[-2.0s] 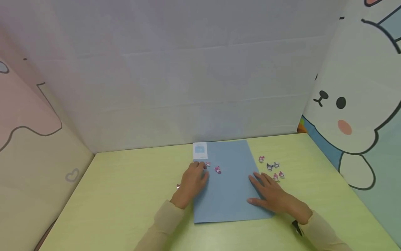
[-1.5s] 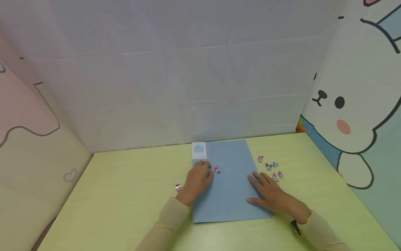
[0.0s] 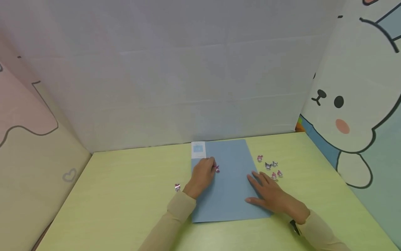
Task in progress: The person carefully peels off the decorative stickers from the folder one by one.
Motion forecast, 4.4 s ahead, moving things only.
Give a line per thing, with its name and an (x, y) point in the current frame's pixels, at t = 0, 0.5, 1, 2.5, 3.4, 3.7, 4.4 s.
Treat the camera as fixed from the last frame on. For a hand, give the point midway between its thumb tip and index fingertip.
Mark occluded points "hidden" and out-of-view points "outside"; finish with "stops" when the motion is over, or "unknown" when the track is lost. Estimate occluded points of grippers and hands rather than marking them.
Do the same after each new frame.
bright pink character sticker: (217, 169) (213, 168) (209, 168) (193, 172) (183, 176) (181, 178) (172, 183)
left hand: (214, 168) (210, 165) (206, 166) (191, 169) (181, 173) (179, 176) (171, 183)

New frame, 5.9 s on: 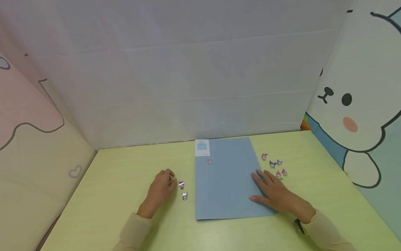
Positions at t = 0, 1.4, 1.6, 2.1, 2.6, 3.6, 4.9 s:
left hand: (173, 180) (188, 168) (190, 166) (195, 163) (201, 161) (208, 161) (205, 159)

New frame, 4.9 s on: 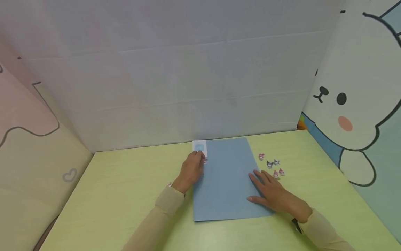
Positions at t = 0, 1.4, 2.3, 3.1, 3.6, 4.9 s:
pale pink character sticker: (205, 161) (190, 167) (177, 173) (169, 178) hidden (168, 178)
left hand: (202, 160) (187, 166) (176, 172) (166, 178) (175, 177) (196, 177)

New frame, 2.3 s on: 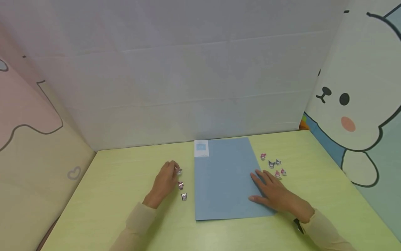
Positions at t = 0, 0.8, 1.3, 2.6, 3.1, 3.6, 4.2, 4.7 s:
pale pink character sticker: (179, 172) (171, 177) hidden (170, 176) stops
blue folder: (231, 177) (231, 177) (231, 177) (231, 177) (230, 176) (229, 174) (228, 169) (227, 165)
left hand: (178, 171) (168, 177) (177, 176) (198, 176) (202, 176) (203, 173) (203, 169) (205, 169)

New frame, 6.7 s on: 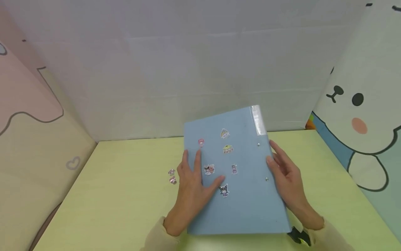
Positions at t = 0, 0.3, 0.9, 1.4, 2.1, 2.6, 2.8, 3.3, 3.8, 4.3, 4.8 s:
blue folder: (233, 169) (235, 168) (236, 169) (236, 171) (240, 177) (238, 181) stops
left hand: (211, 164) (211, 165) (211, 170) (214, 176) (219, 182) (214, 182) (215, 182) (217, 192) (214, 195) stops
right hand: (270, 150) (270, 148) (267, 153) (264, 159) (259, 170) (256, 175) (254, 177) (251, 180) (248, 180) (244, 180) (239, 179)

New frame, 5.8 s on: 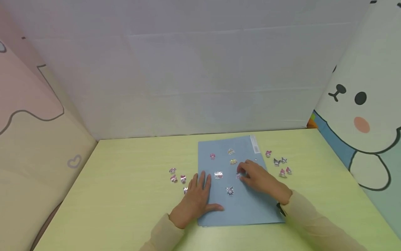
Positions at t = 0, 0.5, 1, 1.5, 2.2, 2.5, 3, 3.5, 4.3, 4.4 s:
small purple-pink character sticker: (239, 176) (238, 175) (239, 175) (246, 176) (255, 176) (258, 176) (262, 175) (269, 173) (277, 178) (277, 178)
right hand: (238, 176) (237, 175) (239, 173) (245, 173) (254, 173) (257, 174) (263, 173) (270, 170) (277, 177) (277, 177)

